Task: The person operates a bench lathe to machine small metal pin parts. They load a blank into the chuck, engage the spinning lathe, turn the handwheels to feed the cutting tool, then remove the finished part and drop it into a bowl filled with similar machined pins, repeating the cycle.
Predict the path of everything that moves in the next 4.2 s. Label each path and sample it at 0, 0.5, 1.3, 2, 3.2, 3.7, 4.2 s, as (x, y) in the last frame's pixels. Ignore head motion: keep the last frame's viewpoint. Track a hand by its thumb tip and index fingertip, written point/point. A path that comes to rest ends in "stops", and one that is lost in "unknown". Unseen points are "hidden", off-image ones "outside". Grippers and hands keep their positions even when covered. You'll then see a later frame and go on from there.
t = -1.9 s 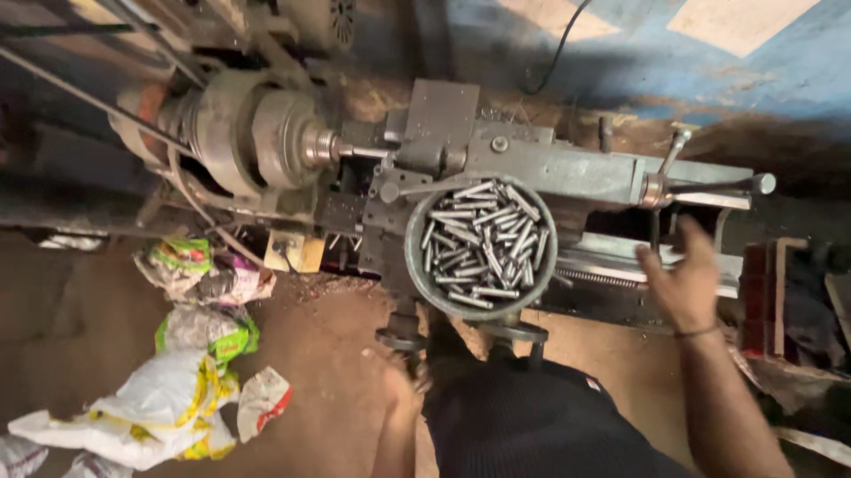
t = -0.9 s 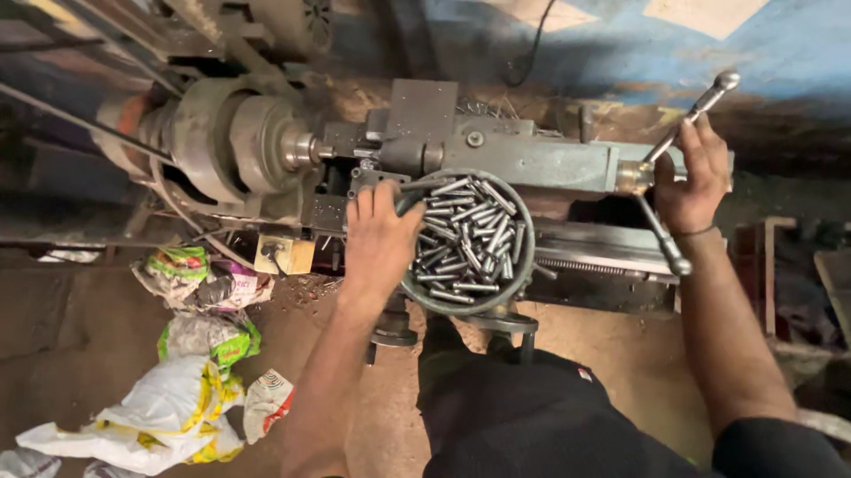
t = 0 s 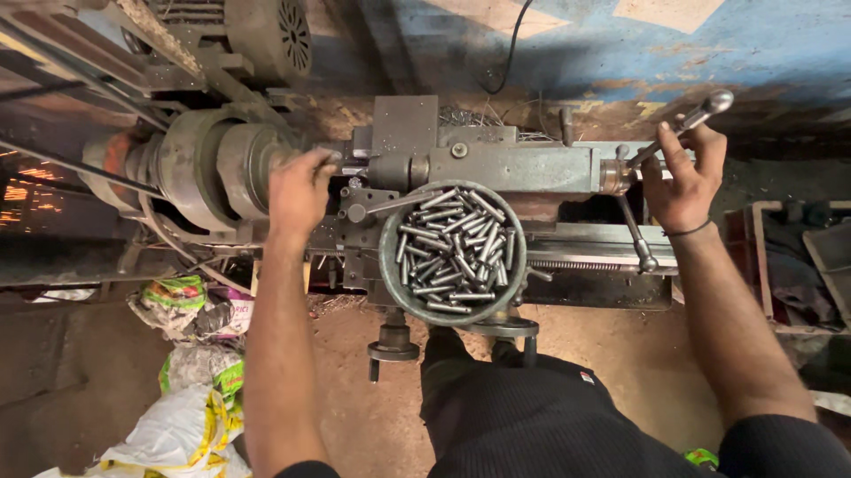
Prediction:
left hand: (331, 167)/(328, 151) (332, 178)/(340, 178) (326, 240)/(313, 223) (429, 353)/(413, 342) (405, 353)/(381, 342) (357, 351)/(392, 356) (373, 347)/(383, 344)
right hand: (650, 155)/(659, 126) (636, 157)/(646, 114) (733, 239)/(750, 199) (687, 114)/(696, 105) (684, 118)/(692, 116) (775, 409)/(776, 388) (791, 439)/(786, 409)

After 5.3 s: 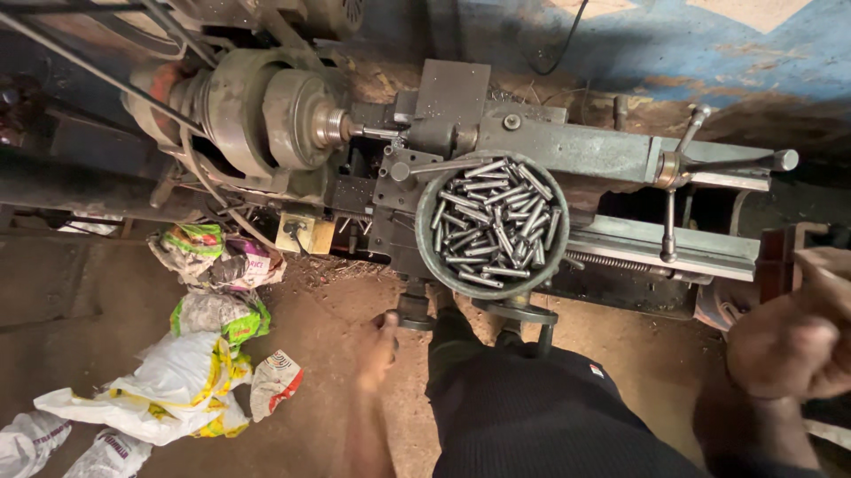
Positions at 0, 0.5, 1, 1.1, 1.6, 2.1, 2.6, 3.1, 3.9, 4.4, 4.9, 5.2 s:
small steel pin: hidden hidden hidden hidden (463, 223) (356, 127) hidden hidden (379, 132) stops
left hand: (394, 310)/(402, 319) (395, 312)/(400, 307) (405, 263)/(389, 250) (431, 250)/(426, 234) (463, 234)/(461, 218) (360, 138)/(361, 122) (368, 142)/(372, 142) (372, 137)/(372, 140) (384, 315)/(383, 323) (401, 318)/(403, 304) (419, 324)/(401, 313) (412, 321)/(390, 316)
right hand: (803, 325)/(803, 285) (642, 211)/(654, 215) (706, 96)/(752, 54) (783, 73)/outside (668, 168)/(684, 125) (664, 160)/(691, 121) (671, 162)/(687, 125) outside/(783, 272) (746, 93)/(761, 83) (751, 93)/(760, 92) (754, 97)/(758, 97) (752, 93)/(753, 94)

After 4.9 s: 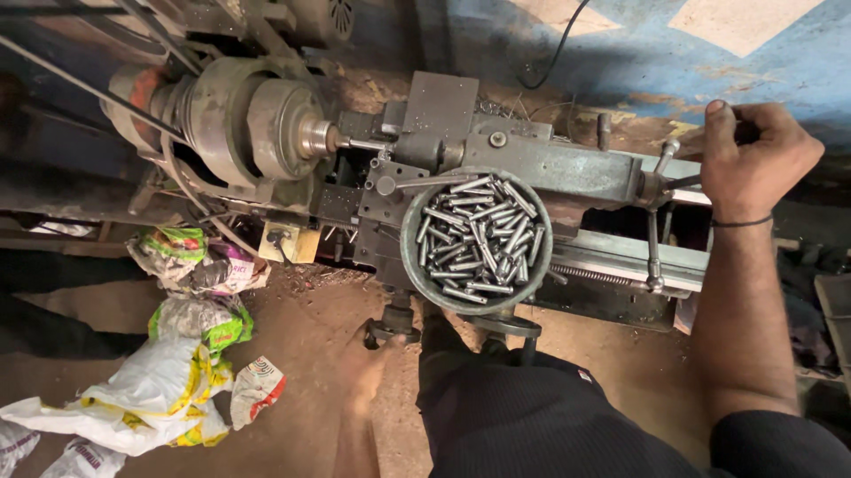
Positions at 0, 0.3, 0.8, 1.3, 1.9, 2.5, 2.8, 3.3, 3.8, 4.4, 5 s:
left hand: (403, 335)/(385, 322) (397, 331)/(375, 325) (339, 317)/(362, 327) (366, 253)/(353, 245) (424, 217)/(432, 199) (355, 146)/(369, 140) (348, 153)/(364, 148) (350, 144)/(361, 143) (356, 143)/(361, 147) (334, 207)/(328, 202) (407, 337)/(399, 342)
right hand: (728, 121)/(732, 121) (725, 117)/(727, 118) (642, 224)/(649, 227) (696, 135)/(704, 107) (667, 173)/(688, 145) (663, 176)/(667, 153) (660, 174)/(666, 148) (670, 188)/(689, 137) (666, 192)/(669, 168) (762, 258)/(774, 243) (744, 108)/(753, 94)

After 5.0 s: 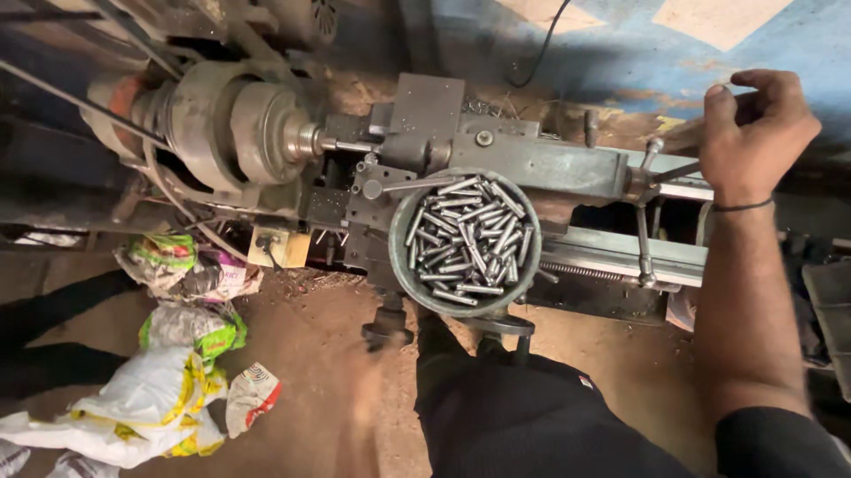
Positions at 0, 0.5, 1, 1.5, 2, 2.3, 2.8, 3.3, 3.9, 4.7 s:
small steel pin: hidden hidden hidden hidden hidden hidden hidden (323, 136) (369, 149) (358, 148)
left hand: (400, 339)/(392, 345) (365, 324)/(377, 324) (412, 340)/(384, 323) (376, 311)/(407, 319) (353, 319)/(359, 328) (390, 313)/(375, 306) (426, 278)/(418, 268) (334, 152)/(332, 141) (350, 151)/(350, 154) (339, 199)/(329, 179)
right hand: (728, 102)/(737, 88) (719, 103)/(724, 98) (733, 110)/(739, 108) (721, 180)/(726, 163) (612, 191)/(622, 188) (685, 124)/(707, 104) (660, 156)/(673, 135) (690, 144)/(694, 137) (687, 150)/(693, 136) (740, 270)/(745, 264)

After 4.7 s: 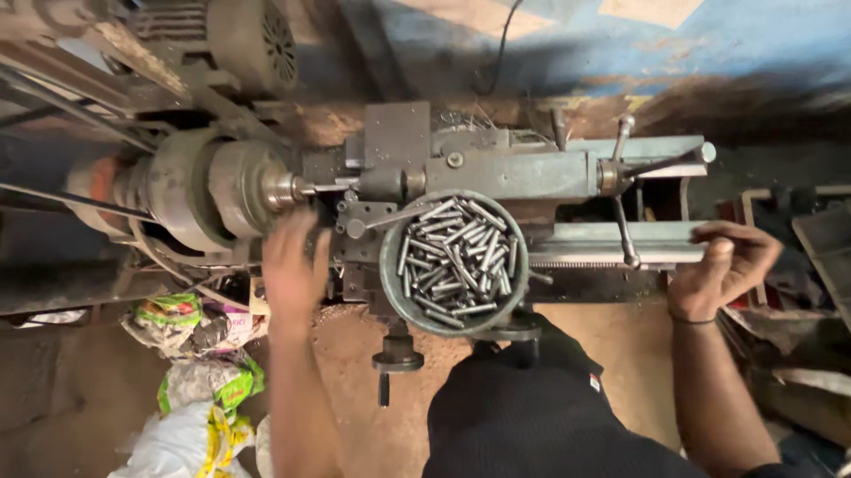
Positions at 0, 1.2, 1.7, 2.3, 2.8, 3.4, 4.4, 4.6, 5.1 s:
left hand: (325, 236)/(311, 219) (387, 360)/(402, 353) (423, 360)/(375, 353) (358, 362)/(400, 360) (397, 283)/(393, 262) (476, 277)/(458, 263) (333, 176)/(338, 162) (319, 190)/(332, 183) (326, 189)/(329, 188)
right hand: (722, 241)/(727, 232) (696, 87)/(705, 87) (683, 87)/(692, 87) (733, 186)/(685, 213) (651, 172)/(606, 192) (627, 184)/(602, 218) (610, 199)/(603, 198) (609, 202)/(609, 195) (844, 214)/(792, 253)

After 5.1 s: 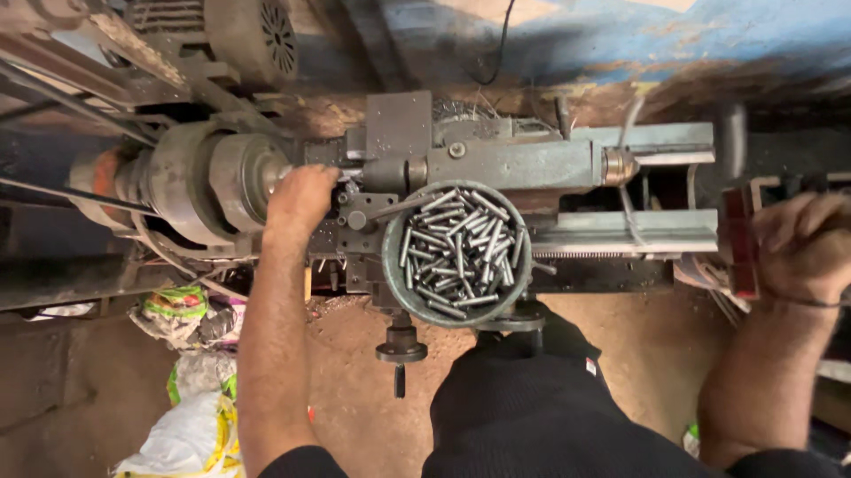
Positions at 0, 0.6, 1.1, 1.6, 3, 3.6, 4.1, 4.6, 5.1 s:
left hand: (328, 181)/(331, 180) (349, 315)/(338, 311) (442, 342)/(439, 350) (424, 351)/(404, 337) (398, 307)/(386, 300) (446, 261)/(453, 248) (325, 177)/(337, 170) (323, 182)/(334, 178) (322, 234)/(309, 218)
right hand: outside/(803, 242) (754, 88)/(767, 70) (734, 84)/(735, 93) (725, 93)/(724, 93) (686, 69)/(770, 30) (632, 136)/(661, 90) (634, 139)/(641, 99) (682, 180)/(662, 226) (740, 196)/(752, 163)

